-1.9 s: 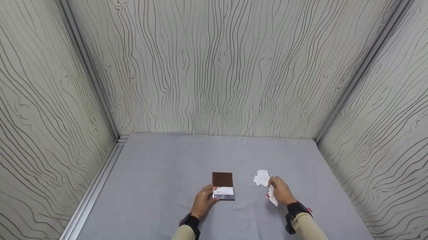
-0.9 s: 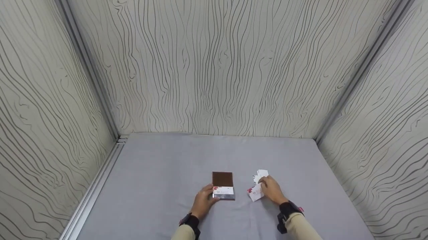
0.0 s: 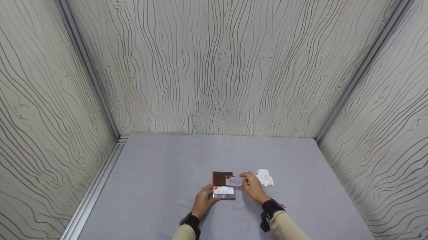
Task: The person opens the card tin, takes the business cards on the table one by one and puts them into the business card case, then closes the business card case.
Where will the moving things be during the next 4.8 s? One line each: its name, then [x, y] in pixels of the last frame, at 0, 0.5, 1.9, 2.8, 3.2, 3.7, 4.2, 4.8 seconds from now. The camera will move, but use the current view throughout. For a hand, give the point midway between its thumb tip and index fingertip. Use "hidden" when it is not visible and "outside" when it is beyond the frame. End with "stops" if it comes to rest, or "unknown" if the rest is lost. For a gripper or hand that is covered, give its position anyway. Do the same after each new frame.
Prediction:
white business card with red pattern: [234, 181] [225, 185] [224, 188] stops
right hand: [247, 185] [238, 188] [233, 193] [233, 194] [235, 196] [251, 191] [261, 191] [264, 193]

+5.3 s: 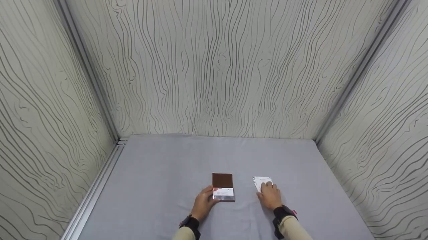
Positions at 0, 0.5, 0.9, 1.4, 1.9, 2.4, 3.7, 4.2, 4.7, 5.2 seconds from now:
white business card with dark marks: [262, 185] [261, 187] [260, 187] [258, 187] [256, 189] [248, 186] [228, 186] [224, 188] stops
right hand: [265, 197] [266, 196] [267, 194] [265, 192] [262, 190] [253, 186] [240, 185] [235, 190] stops

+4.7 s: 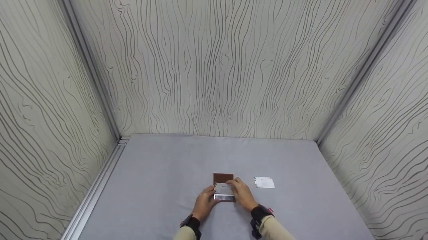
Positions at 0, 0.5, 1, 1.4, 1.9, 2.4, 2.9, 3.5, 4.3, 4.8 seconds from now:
white business card with dark marks: [264, 183] [264, 183] [264, 183] [264, 183] [264, 183] [264, 183] [265, 181] [263, 185] [263, 189] [265, 192]
right hand: [234, 191] [235, 193] [235, 195] [235, 196] [235, 198] [237, 193] [259, 189] [270, 193] [271, 199] [272, 200]

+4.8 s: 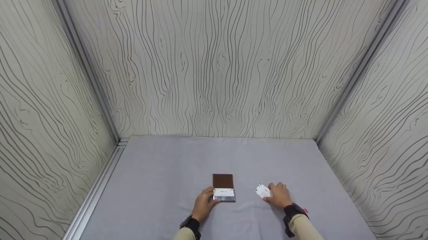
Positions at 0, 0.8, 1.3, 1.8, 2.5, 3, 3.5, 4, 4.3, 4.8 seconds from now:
white business card with dark marks: [264, 191] [262, 190] [254, 187] [244, 185] [229, 185] [224, 188] [223, 190] stops
right hand: [271, 199] [271, 192] [263, 188] [253, 188] [239, 187] [232, 189] [231, 192] [231, 195] [232, 197] [235, 190]

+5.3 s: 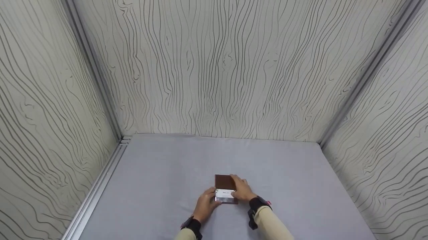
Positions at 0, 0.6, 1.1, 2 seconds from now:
right hand: [237, 190] [237, 185] [237, 187] [238, 202]

